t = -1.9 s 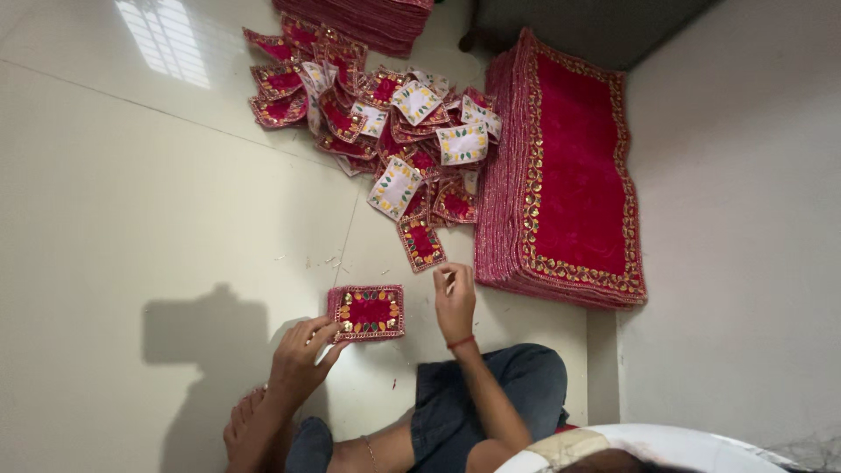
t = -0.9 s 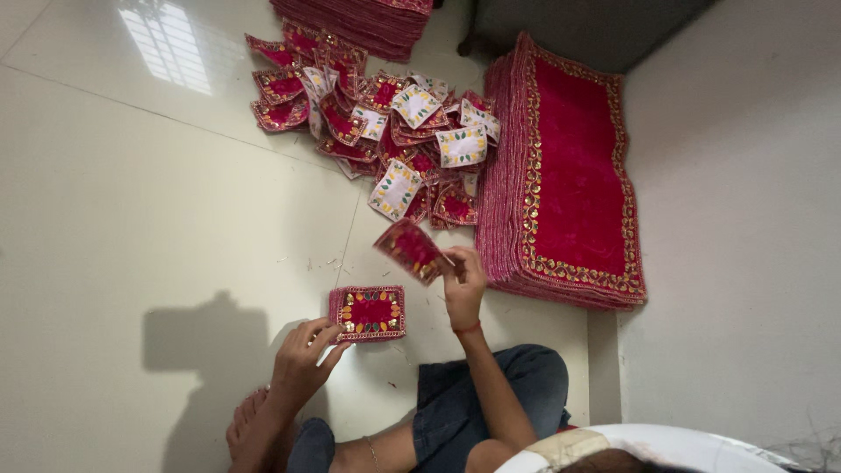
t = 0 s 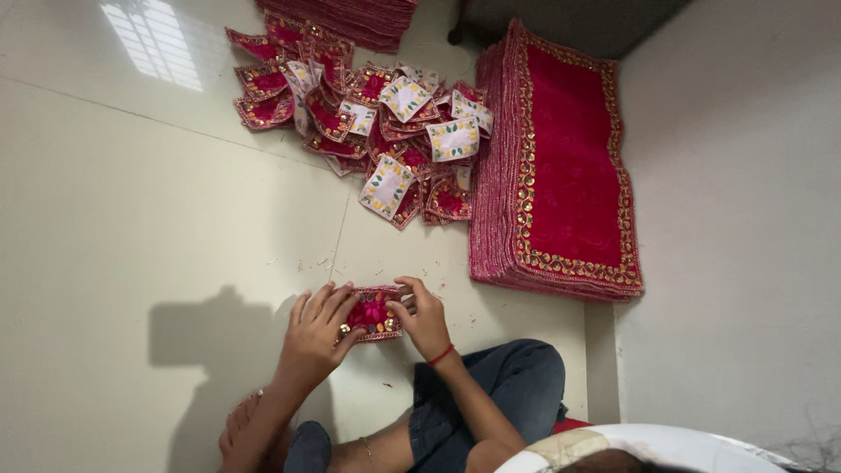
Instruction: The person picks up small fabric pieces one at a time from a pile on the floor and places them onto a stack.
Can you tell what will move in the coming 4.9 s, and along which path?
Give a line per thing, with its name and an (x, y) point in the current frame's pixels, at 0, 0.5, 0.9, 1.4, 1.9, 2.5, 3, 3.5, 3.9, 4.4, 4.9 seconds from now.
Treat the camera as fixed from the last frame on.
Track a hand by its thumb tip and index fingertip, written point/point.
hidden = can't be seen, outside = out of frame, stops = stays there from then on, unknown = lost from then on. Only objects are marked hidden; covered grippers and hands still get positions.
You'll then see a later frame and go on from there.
small red embroidered fabric piece with white back: (386, 187) (386, 187) (386, 187) (386, 187) (386, 187) (417, 227) (374, 290) (357, 311) stops
small red embroidered fabric piece: (406, 206) (406, 206) (406, 206) (406, 206) (403, 226) (401, 246) stops
left hand: (362, 332)/(353, 294) (350, 335)/(337, 296) (349, 337)/(339, 299) (326, 325)/(317, 289) (322, 318)/(312, 289) (335, 334)/(323, 301) (341, 340)/(328, 303) (342, 342)/(329, 303) (337, 339)/(332, 311) stops
right hand: (388, 303)/(397, 281) (377, 305)/(380, 284) (378, 303)/(381, 283) (407, 283)/(401, 264) (379, 225)/(393, 195) (433, 242)/(426, 236) (410, 298)/(401, 299) (390, 316)/(396, 292) (388, 320)/(396, 288) (386, 316)/(390, 291) (386, 316)/(385, 294)

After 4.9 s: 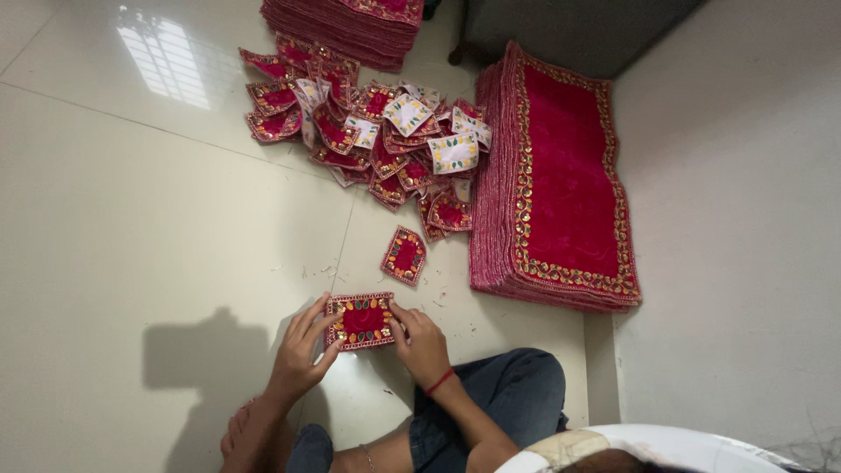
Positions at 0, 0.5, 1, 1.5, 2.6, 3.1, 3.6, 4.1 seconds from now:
small red embroidered fabric piece: (405, 255) (405, 255) (410, 251) (357, 321) stops
right hand: (392, 323)/(391, 302) (401, 286)/(406, 271) (427, 278)/(424, 271) (389, 315)/(387, 306) (391, 312)/(380, 304) (388, 319)/(377, 307) (375, 365)/(375, 304) (373, 352)/(377, 302)

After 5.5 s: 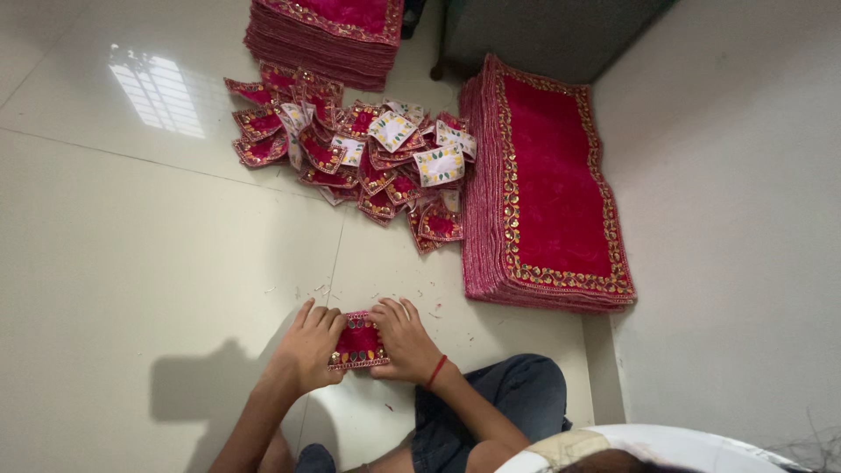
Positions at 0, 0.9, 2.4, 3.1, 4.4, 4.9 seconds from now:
small red embroidered fabric piece: (440, 225) (440, 225) (440, 225) (423, 277) (359, 330) (359, 336)
left hand: (341, 371)/(340, 318) (351, 390)/(338, 309) (306, 347)/(302, 315) (314, 353)/(312, 329) (324, 358)/(316, 333) (331, 352)/(331, 324)
right hand: (370, 370)/(369, 315) (361, 374)/(364, 309) (399, 247)/(424, 220) (427, 278)/(444, 261) (391, 324)/(400, 309) (383, 331)/(389, 310)

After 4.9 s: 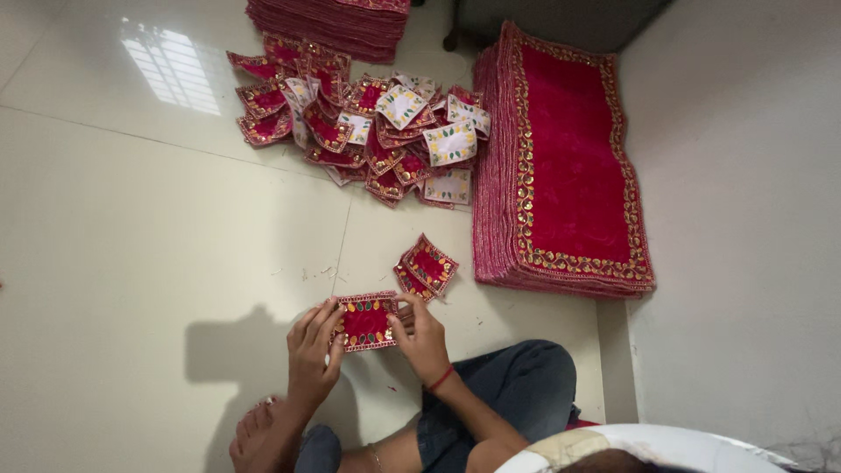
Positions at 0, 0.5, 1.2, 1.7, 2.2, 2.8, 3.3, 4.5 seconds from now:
small red embroidered fabric piece: (428, 263) (428, 263) (428, 263) (426, 262) (434, 258) (363, 319) (361, 323) (368, 326)
left hand: (338, 337)/(339, 309) (342, 337)/(337, 307) (339, 338)/(336, 309) (335, 337)/(328, 306) (295, 340)/(306, 317) (323, 343)/(320, 322) (330, 346)/(337, 314) (357, 373)/(361, 290)
right hand: (391, 317)/(398, 296) (386, 316)/(386, 294) (384, 311)/(386, 296) (437, 275)/(443, 269) (445, 271)/(447, 264) (387, 327)/(382, 301) (387, 328)/(379, 299) (374, 363)/(375, 295)

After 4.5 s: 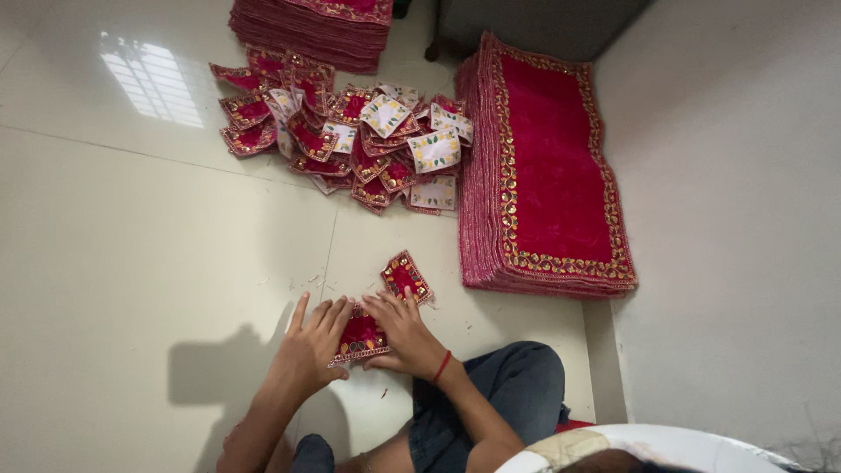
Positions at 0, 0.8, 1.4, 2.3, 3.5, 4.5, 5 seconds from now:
small red embroidered fabric piece: (406, 280) (406, 280) (403, 282) (356, 324) (349, 327) (363, 328) (363, 328)
left hand: (345, 382)/(348, 298) (347, 368)/(353, 299) (353, 349)/(352, 308) (328, 332)/(312, 306) (329, 344)/(320, 323) (345, 334)/(336, 295) (303, 333)/(284, 300)
right hand: (363, 371)/(363, 302) (358, 362)/(363, 300) (409, 299)/(431, 289) (385, 311)/(388, 304) (387, 309)/(387, 298) (357, 340)/(359, 296) (388, 249)/(397, 227)

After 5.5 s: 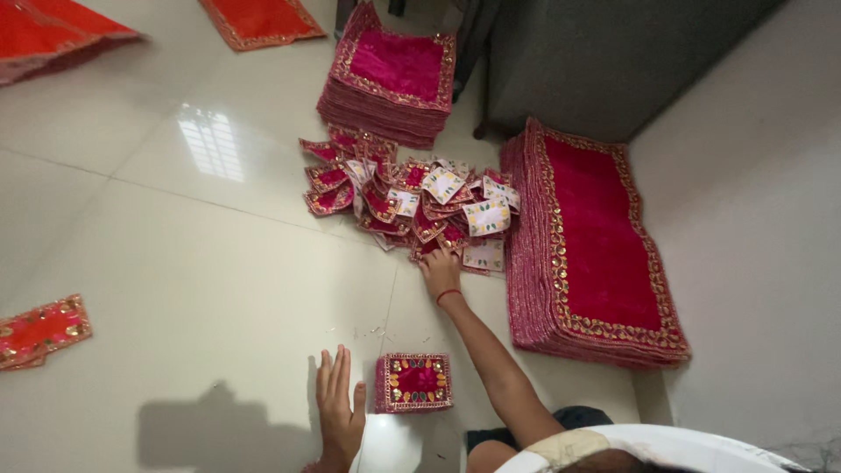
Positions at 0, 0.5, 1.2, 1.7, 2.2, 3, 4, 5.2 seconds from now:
small red embroidered fabric piece: (430, 239) (438, 292) (479, 291) (430, 359) (416, 371) (417, 372) (417, 372) hidden
small red embroidered fabric piece: hidden hidden (468, 325) (468, 325) (468, 325) (468, 325) (476, 325) (418, 370)
left hand: (360, 382)/(345, 352) (350, 376)/(340, 350) (417, 328)/(425, 324) (390, 343)/(395, 332) (391, 379)/(382, 348) (391, 380)/(380, 362) (396, 368)/(393, 356) (388, 379)/(380, 362)
right hand: (417, 266)/(422, 258) (440, 316)/(439, 315) (493, 306)/(493, 298) (457, 365)/(454, 359) (434, 368)/(432, 349) (439, 359)/(435, 342) (467, 324)/(482, 312) (431, 363)/(443, 340)

